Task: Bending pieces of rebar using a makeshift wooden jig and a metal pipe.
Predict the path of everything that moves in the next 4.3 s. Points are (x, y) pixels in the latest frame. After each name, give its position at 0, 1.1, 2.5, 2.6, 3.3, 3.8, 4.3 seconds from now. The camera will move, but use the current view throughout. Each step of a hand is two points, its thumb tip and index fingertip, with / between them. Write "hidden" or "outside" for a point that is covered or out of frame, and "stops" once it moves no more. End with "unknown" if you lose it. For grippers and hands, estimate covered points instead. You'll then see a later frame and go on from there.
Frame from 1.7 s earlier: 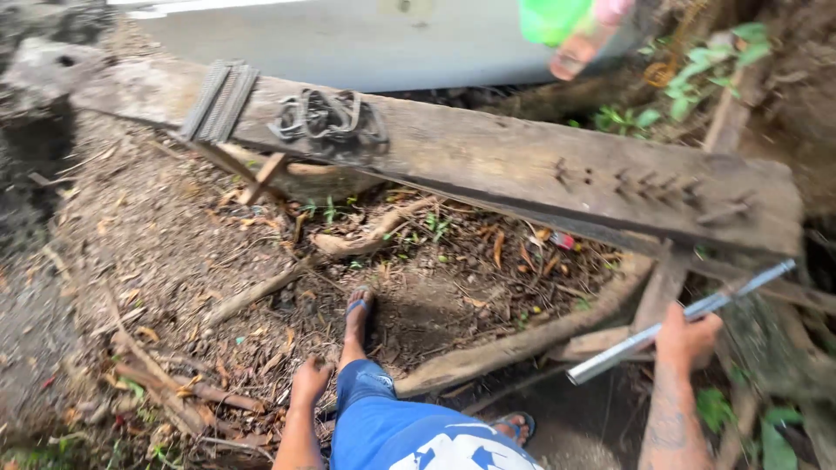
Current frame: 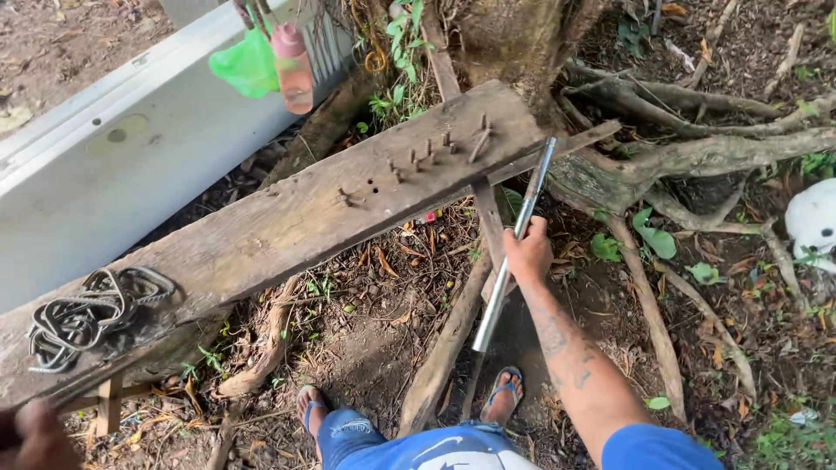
shiny metal pipe: (515, 244) (529, 251) (515, 259) (515, 259) (514, 267) stops
short straight rebar piece: hidden (334, 215) (326, 223) (325, 224) (318, 227) (325, 221) (325, 221)
left hand: (32, 407)/(16, 419) (318, 247)/(308, 236) (315, 247)/(311, 241) (316, 247)/(312, 242) (313, 247)/(310, 244) (325, 253)/(303, 235) (320, 244)/(313, 235)
right hand: (510, 229)/(525, 224) (520, 240)/(541, 234) (510, 247)/(528, 241) (511, 246)/(528, 241) (507, 255)/(527, 247) (498, 250)/(514, 233) (503, 245)/(516, 230)

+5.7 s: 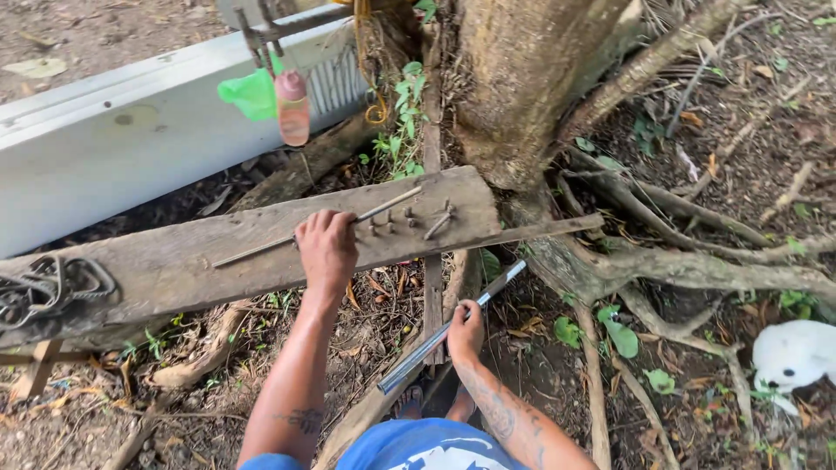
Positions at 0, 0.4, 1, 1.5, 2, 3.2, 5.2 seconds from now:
shiny metal pipe: (452, 326) (452, 328) (482, 311) (472, 331) (459, 331) (485, 321) (535, 220)
short straight rebar piece: (374, 211) (408, 212) (447, 205) (440, 229) (428, 225) (428, 225) (440, 215)
left hand: (354, 220)/(352, 217) (391, 229)/(390, 209) (407, 223)/(411, 210) (400, 243)/(402, 224) (416, 311)/(415, 299) (450, 370)/(448, 349) (441, 212)/(440, 212)
right hand: (460, 306)/(461, 304) (458, 309)/(459, 306) (475, 296)/(476, 297) (472, 315)/(475, 313) (464, 311)/(467, 308) (475, 338)/(476, 316) (553, 215)/(559, 210)

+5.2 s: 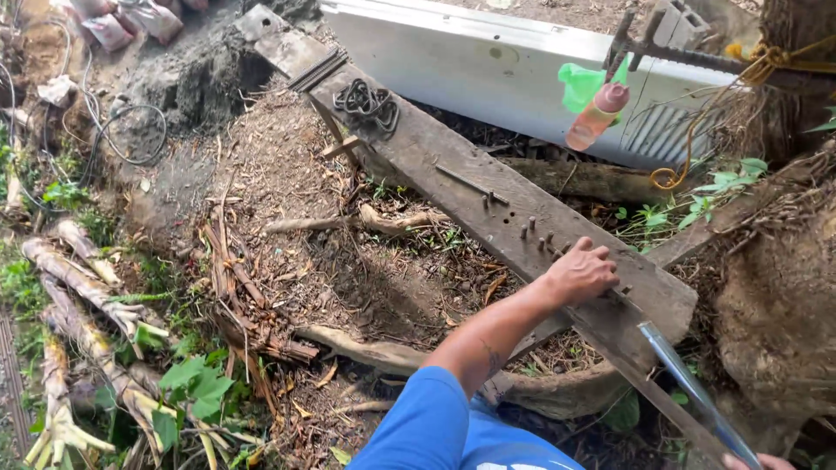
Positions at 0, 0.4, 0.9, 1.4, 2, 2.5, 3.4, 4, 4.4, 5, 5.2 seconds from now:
shiny metal pipe: (715, 418) (759, 460) outside (770, 449) (775, 435) (771, 432) (730, 446) (730, 453) (721, 444) (732, 452) (730, 450)
short straight rebar piece: (604, 287) (607, 294) (593, 290) (588, 289) (586, 288) stops
left hand: (605, 283)/(606, 284) (596, 286)/(607, 287) (579, 280)/(588, 283) (571, 273)/(583, 282) (572, 276)/(581, 282) (569, 271)/(581, 282) (573, 272)/(587, 281) (578, 278)/(590, 286) stops
right hand: (743, 438)/(760, 444) (739, 457)/(773, 461) (722, 444)/(749, 440) (721, 428)/(742, 422) (719, 415)/(740, 408) (712, 409)/(732, 400) (690, 424)/(704, 410) (718, 462)/(732, 448) outside outside outside

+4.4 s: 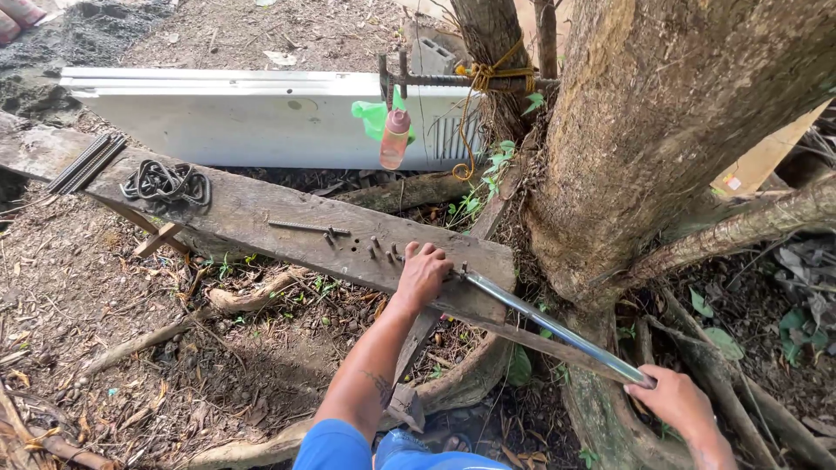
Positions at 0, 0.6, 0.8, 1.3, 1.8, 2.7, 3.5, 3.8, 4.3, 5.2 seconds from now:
left hand: (440, 268)/(449, 269) (439, 268)/(449, 270) (438, 269)/(448, 269) (436, 268)/(446, 254) (400, 366)/(391, 363) (420, 362)/(402, 353) stops
right hand: (629, 387)/(640, 389) (631, 386)/(640, 382) (629, 385)/(639, 376) (632, 380)/(634, 376) (637, 383)/(644, 371) (642, 383)/(646, 376) (639, 381)/(642, 378) (642, 383)/(646, 375) stops

